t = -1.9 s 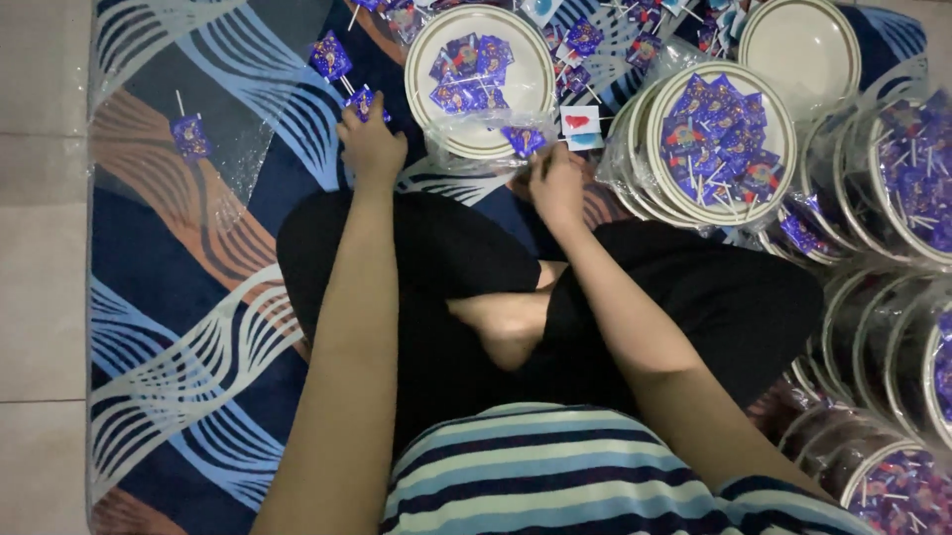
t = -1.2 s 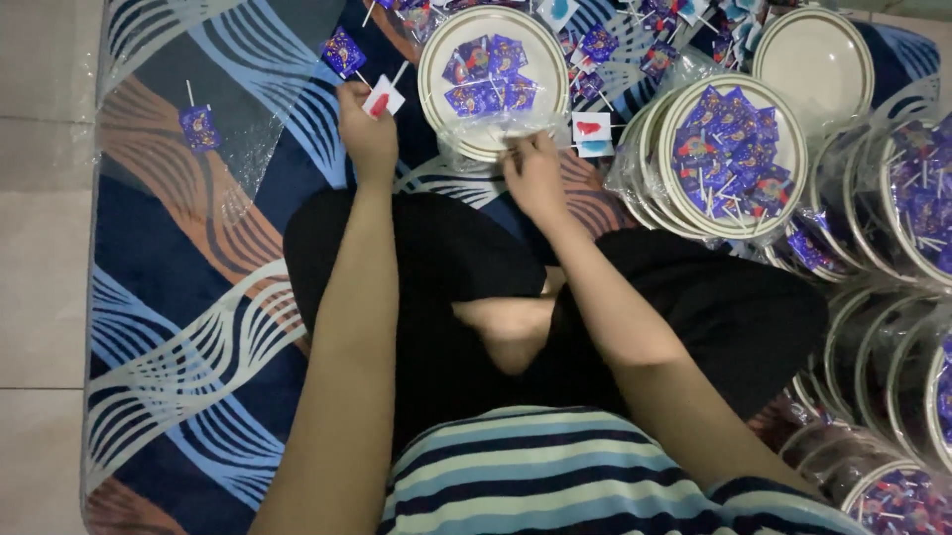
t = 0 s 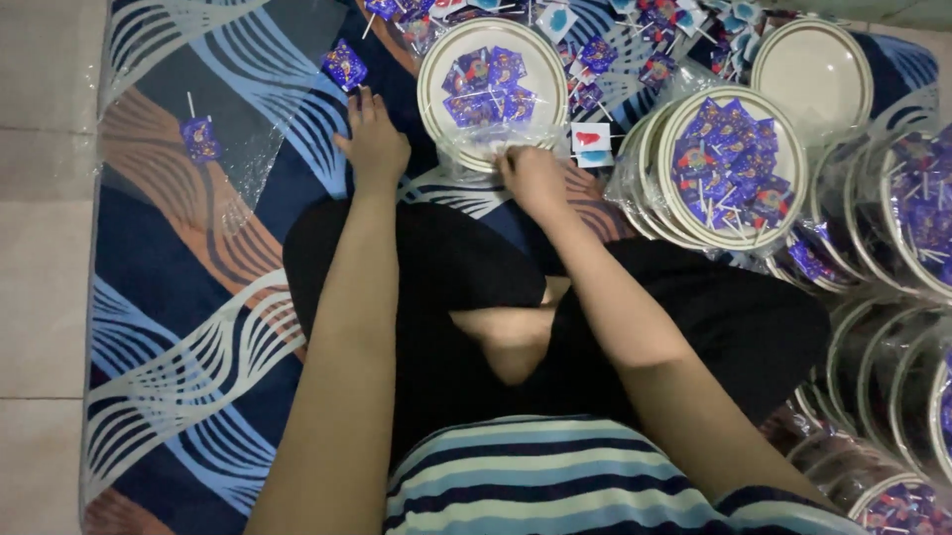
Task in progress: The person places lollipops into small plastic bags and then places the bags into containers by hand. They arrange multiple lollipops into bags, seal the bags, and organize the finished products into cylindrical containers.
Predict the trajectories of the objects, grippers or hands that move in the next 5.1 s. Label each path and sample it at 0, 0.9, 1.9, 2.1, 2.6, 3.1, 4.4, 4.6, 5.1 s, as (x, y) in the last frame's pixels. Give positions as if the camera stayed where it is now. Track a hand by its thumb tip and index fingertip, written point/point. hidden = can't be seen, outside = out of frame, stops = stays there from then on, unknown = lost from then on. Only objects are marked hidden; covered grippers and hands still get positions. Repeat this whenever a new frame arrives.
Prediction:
purple wrapped lollipop: (344, 67) (384, 64) (514, 138) hidden hidden hidden hidden hidden hidden
purple wrapped lollipop: (382, 6) (382, 6) (382, 6) (382, 6) (380, 19) (364, 19) (474, 136) (490, 178) (510, 135)
left hand: (391, 131)/(376, 95) (402, 117)/(400, 105) (395, 105)/(392, 82) (390, 73)/(397, 13) (367, 76)/(374, 80) (380, 127)/(393, 63) (441, 147)/(453, 135) (462, 182)/(469, 171) (412, 131)/(411, 130)
right hand: (498, 156)/(510, 173) (526, 198)/(528, 206) (497, 155)/(517, 129) (547, 175)/(547, 176) (576, 173)/(588, 130) (587, 144)/(595, 123) (517, 164)/(524, 145) (505, 178)/(512, 169) (509, 166)/(511, 143)

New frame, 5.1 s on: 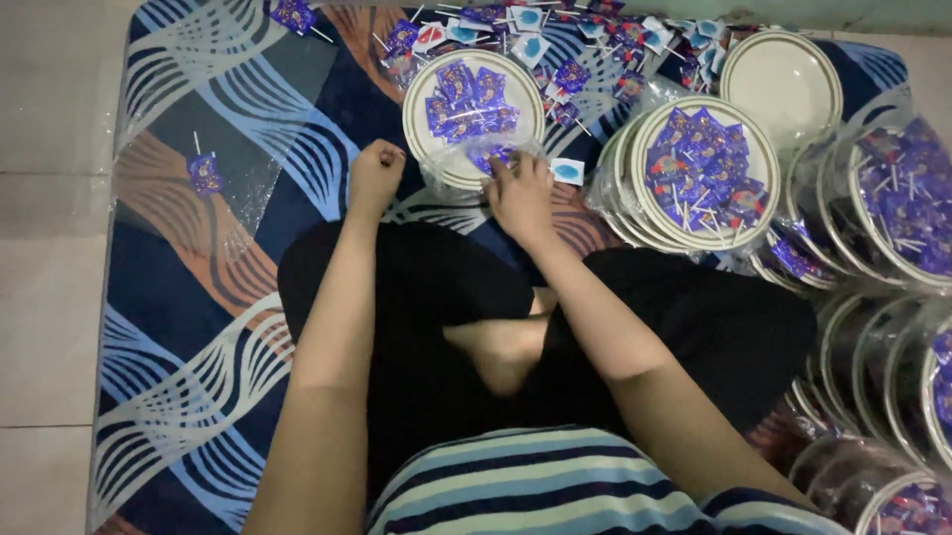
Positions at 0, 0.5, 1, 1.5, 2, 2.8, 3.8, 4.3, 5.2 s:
purple wrapped lollipop: (402, 37) (402, 37) (372, 72) (344, 104) (372, 157) (451, 174) (477, 173) hidden hidden
purple wrapped lollipop: (571, 76) (571, 76) (568, 73) (568, 104) (514, 190) hidden hidden hidden hidden
purple and red wrapped lollipop: hidden hidden hidden (373, 141) (373, 141) (373, 141) (380, 164) (391, 146) (506, 166)
left hand: (401, 158)/(400, 156) (376, 78)/(378, 66) (405, 70)/(416, 38) (351, 107)/(333, 100) (351, 149)/(350, 146) (427, 177)/(424, 166) (378, 175)/(361, 157) (403, 158)/(391, 147) (366, 131)/(360, 125)
right hand: (492, 184)/(493, 162) (566, 107)/(563, 84) (555, 111)/(553, 86) (583, 126)/(581, 84) (531, 206)/(530, 187) (492, 170)/(496, 141) (483, 173)/(479, 171) (531, 187)/(523, 169) (520, 173)/(517, 159)

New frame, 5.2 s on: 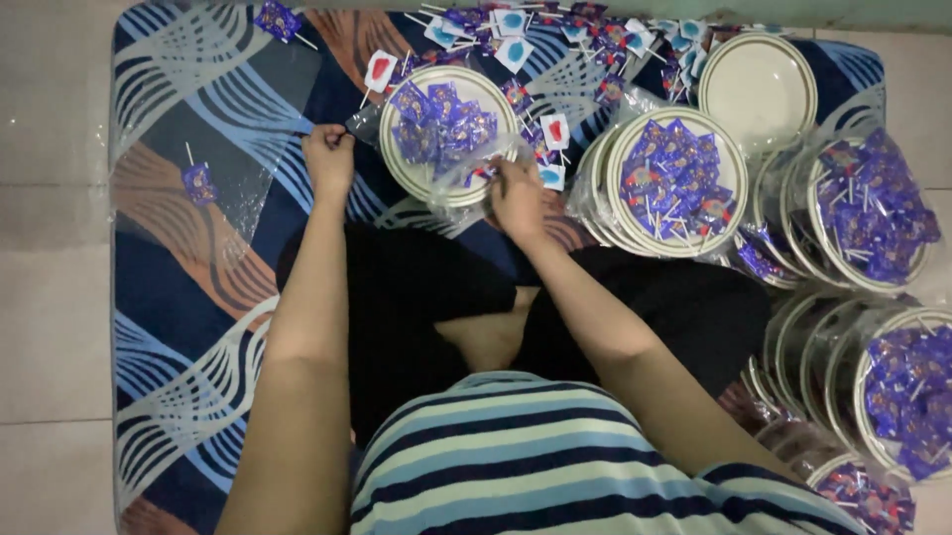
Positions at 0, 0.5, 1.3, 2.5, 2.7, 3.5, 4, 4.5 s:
purple lollipop with red and white back: (381, 70) (375, 69) (329, 143) (429, 178) (437, 202) hidden hidden hidden
purple lollipop with red and white back: (553, 131) (550, 122) (532, 136) hidden hidden hidden hidden hidden
purple and red wrapped lollipop: hidden hidden hidden hidden hidden hidden (391, 91) (348, 130)
purple and red wrapped lollipop: hidden hidden hidden (539, 141) (539, 141) (539, 141) (538, 138) (551, 155)
left hand: (347, 135)/(340, 129) (358, 84)/(361, 69) (334, 148)/(329, 140) (413, 184)/(413, 173) (421, 199)/(419, 188) (346, 135)/(346, 127) (395, 102)/(374, 90) (355, 140)/(346, 136)
right hand: (498, 180)/(494, 166) (529, 147)/(529, 144) (533, 138)/(551, 122) (472, 190)/(474, 158) (452, 211)/(454, 192) (511, 180)/(498, 169) (534, 156)/(544, 131) (539, 156)/(554, 147)

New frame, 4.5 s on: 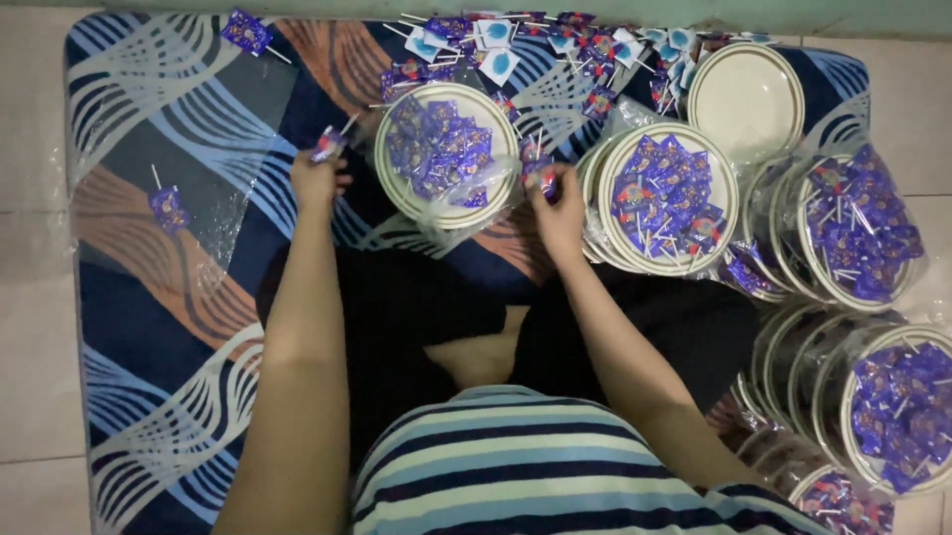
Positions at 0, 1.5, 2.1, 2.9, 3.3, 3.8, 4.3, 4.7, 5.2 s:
purple and red wrapped lollipop: (327, 146) (435, 234) (465, 199) hidden hidden hidden hidden hidden hidden
purple and red wrapped lollipop: hidden hidden hidden hidden hidden hidden hidden (550, 157) (517, 215)
left hand: (335, 156)/(325, 151) (425, 235)/(422, 219) (368, 180)/(374, 177) (403, 71)/(428, 55) (417, 67)/(423, 53) (380, 133)/(368, 119) (330, 170)/(318, 166) (332, 183)/(327, 162) (314, 172)/(301, 166)
right hand: (528, 179)/(544, 169) (452, 233)/(446, 225) (472, 201)/(470, 202) (499, 94)/(487, 68) (488, 95)/(476, 70) (505, 140)/(508, 124) (525, 179)/(516, 160) (571, 160)/(570, 157) (537, 225)/(541, 216)

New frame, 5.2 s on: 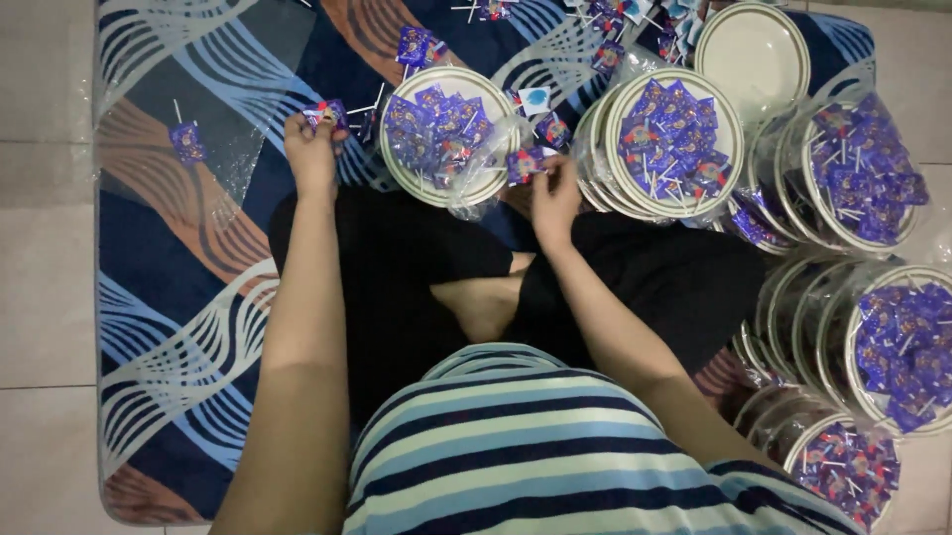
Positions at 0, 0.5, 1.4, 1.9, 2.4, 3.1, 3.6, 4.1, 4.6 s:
purple and red wrapped lollipop: (324, 116) (334, 110) (402, 142) hidden hidden hidden hidden hidden hidden
purple and red wrapped lollipop: (524, 165) (451, 154) hidden hidden hidden hidden hidden hidden hidden
purple wrapped lollipop: hidden hidden hidden (357, 124) (387, 115) (536, 177) hidden hidden hidden
purple and red wrapped lollipop: hidden hidden hidden hidden hidden (360, 127) (356, 119) (459, 162) (474, 184)
left hand: (326, 121)/(314, 115) (331, 115)/(323, 114) (391, 136)/(381, 124) (339, 118)/(338, 120) (367, 129)/(366, 119) (370, 130)/(352, 105) (349, 117)/(347, 111) (452, 160)/(446, 146) (470, 191)/(438, 165)
right hand: (543, 175)/(547, 166) (498, 146)/(496, 140) (421, 169)/(423, 164) (506, 181)/(510, 184) (505, 157)/(509, 158) (552, 180)/(556, 175) (482, 171)/(488, 166) (470, 162)/(467, 146) (486, 172)/(483, 167)

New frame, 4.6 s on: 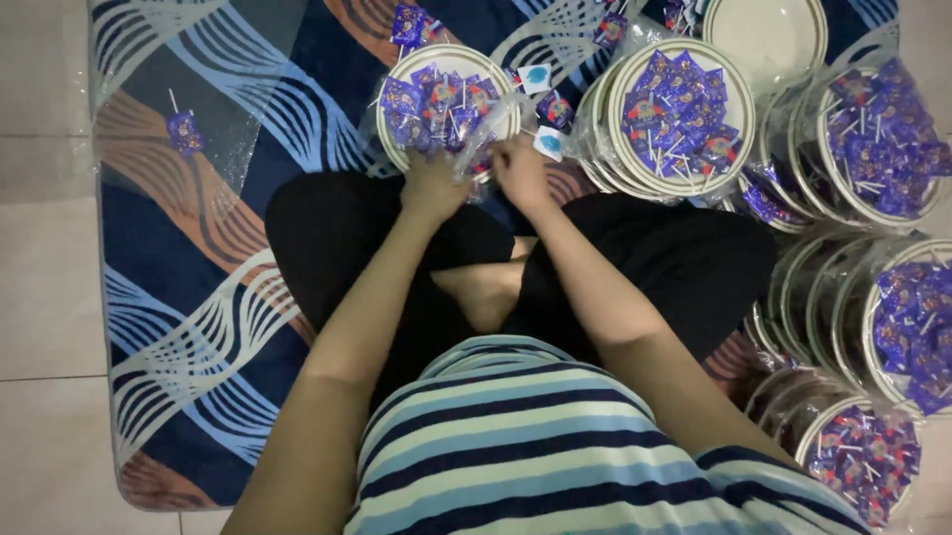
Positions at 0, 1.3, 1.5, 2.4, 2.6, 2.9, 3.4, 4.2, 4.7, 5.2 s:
cream plate with striped rim: (448, 114) (463, 103) (463, 103) (459, 102) (461, 101) (464, 100) (407, 56) (358, 18) (365, 25) (388, 18)
clear plastic bag: (463, 137) (464, 131) (465, 132) (466, 130) (469, 129) (474, 125) (444, 101) (415, 67) (418, 80) (420, 94)
left hand: (476, 174)/(443, 148) (423, 163)/(409, 144) (416, 179)/(418, 162) (409, 164)/(405, 158) (426, 173)/(415, 153) (421, 97)/(419, 116) (346, 69)/(352, 78) (313, 78)/(301, 79) (306, 85)/(301, 71) (306, 53)/(307, 32)
right hand: (493, 154)/(489, 149) (530, 156)/(527, 154) (513, 166)/(517, 151) (543, 151)/(545, 146) (555, 149)/(557, 145) (553, 163)/(546, 151) (548, 182)/(552, 175) (488, 176)/(492, 169) (562, 90)/(599, 43) (587, 114)/(566, 97)

